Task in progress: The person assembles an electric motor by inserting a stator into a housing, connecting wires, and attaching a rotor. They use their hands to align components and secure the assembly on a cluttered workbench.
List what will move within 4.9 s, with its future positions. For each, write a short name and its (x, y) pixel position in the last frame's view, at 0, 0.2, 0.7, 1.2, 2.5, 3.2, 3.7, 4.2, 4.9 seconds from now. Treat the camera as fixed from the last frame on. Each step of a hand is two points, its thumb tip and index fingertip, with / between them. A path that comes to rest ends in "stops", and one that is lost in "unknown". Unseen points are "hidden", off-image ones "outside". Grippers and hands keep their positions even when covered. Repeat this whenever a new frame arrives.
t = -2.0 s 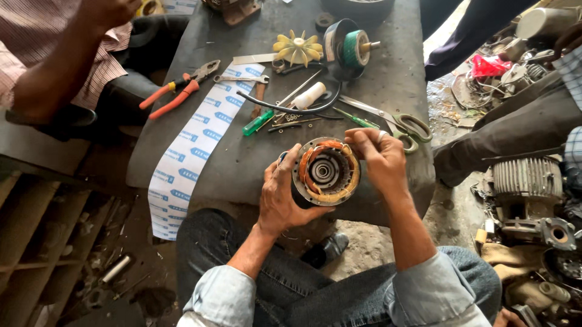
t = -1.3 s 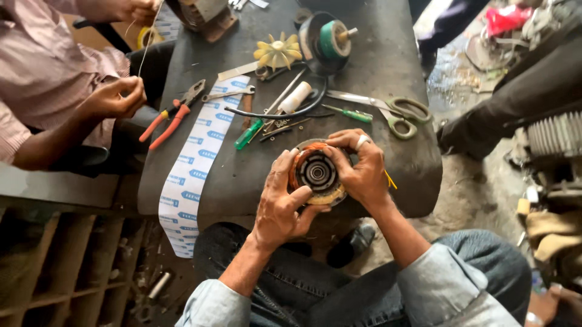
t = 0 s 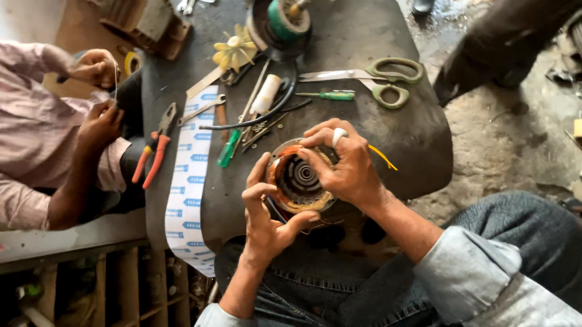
green rotor with shaft and dark end cover: (282, 22) (282, 22) (282, 22) (282, 22) (278, 16) (361, 186) (340, 290) (270, 235) (282, 170)
left hand: (317, 218)/(276, 186) (318, 219)/(289, 191) (317, 217)/(284, 184) (313, 219)/(291, 202) (311, 218)/(247, 183) (321, 307)/(247, 230) outside/(319, 272) (293, 311)/(222, 221) (317, 233)/(281, 117)
right hand: (304, 153)/(309, 145) (305, 153)/(310, 145) (304, 150)/(309, 143) (297, 154)/(301, 149) (280, 43)/outside (383, 251)/(365, 179) outside/(336, 253) (360, 238)/(363, 210) (372, 216)/(376, 204)

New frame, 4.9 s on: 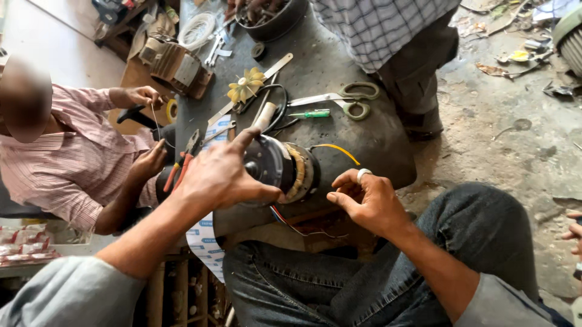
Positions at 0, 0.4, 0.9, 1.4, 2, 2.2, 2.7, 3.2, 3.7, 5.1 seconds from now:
motor housing with copper-wound stator: (294, 173) (294, 173) (294, 173) (294, 173) (294, 173) (294, 173) (294, 173) (294, 173) (297, 176) (312, 139)
green rotor with shaft and dark end cover: (265, 164) (280, 155) (273, 149) (276, 140) (255, 152) (265, 154) (265, 146) (273, 156) (271, 168) (283, 121)
left hand: (275, 197)/(255, 123) (295, 181)/(272, 116) (286, 175)/(268, 103) (292, 169)/(277, 103) (283, 171)/(248, 114) (291, 176)/(261, 119) (288, 184)/(268, 114) (296, 196)/(276, 122) (285, 207)/(243, 164) (257, 157)/(254, 129)
right hand: (330, 196)/(336, 188) (329, 196)/(335, 190) (329, 196)/(335, 190) (328, 199)/(333, 193) (326, 199)/(331, 194) (326, 199)/(330, 194) (327, 202)/(332, 196) (327, 201)/(331, 195) (303, 209)/(319, 147) (326, 126)/(326, 97)

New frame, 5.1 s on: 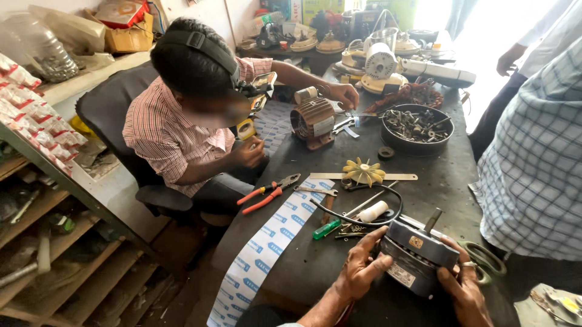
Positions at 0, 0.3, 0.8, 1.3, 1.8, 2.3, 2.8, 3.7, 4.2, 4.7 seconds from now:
motor housing with copper-wound stator: (412, 267) (414, 263) (410, 259) (414, 251) (418, 250) (417, 245) (412, 241) stops
green rotor with shaft and dark end cover: (422, 243) (423, 239) (420, 236) (425, 231) (426, 225) (426, 221) stops
left hand: (388, 259)/(385, 228) (388, 259)/(386, 229) (392, 258)/(384, 224) (395, 256)/(390, 225) (388, 241)/(391, 220) (380, 234)/(385, 218) (375, 227)/(381, 215) stops
right hand: (443, 269)/(444, 241) (449, 262)/(446, 243) (446, 260)/(455, 237) (447, 265)/(464, 239) (462, 255)/(459, 236) (453, 264)/(456, 230) (448, 261)/(455, 231) (448, 260)/(451, 231) (435, 255)/(454, 229) (434, 264)/(454, 228)

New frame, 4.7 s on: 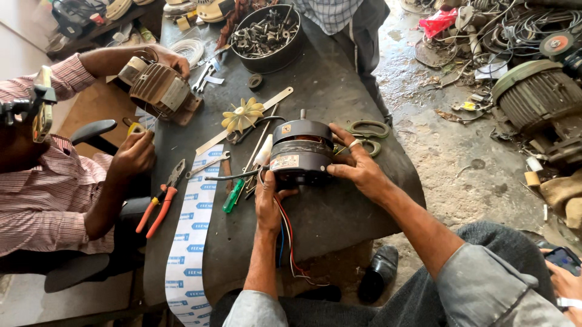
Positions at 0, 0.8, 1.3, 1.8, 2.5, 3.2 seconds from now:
motor housing with copper-wound stator: (301, 161) (304, 165) (305, 165) (305, 193) (303, 213) (303, 208)
green rotor with shaft and dark end cover: (303, 133) (304, 135) (304, 137) (305, 165) (303, 199) (305, 197)
left hand: (267, 173)/(272, 154) (268, 176)/(272, 155) (270, 179)/(272, 157) (280, 206)/(268, 182) (311, 238)/(263, 189) (309, 240)/(265, 178)
right hand: (330, 171)/(332, 125) (336, 172)/(335, 128) (337, 177)/(335, 130) (329, 215)/(335, 152) (327, 232)/(320, 183) (333, 230)/(323, 173)

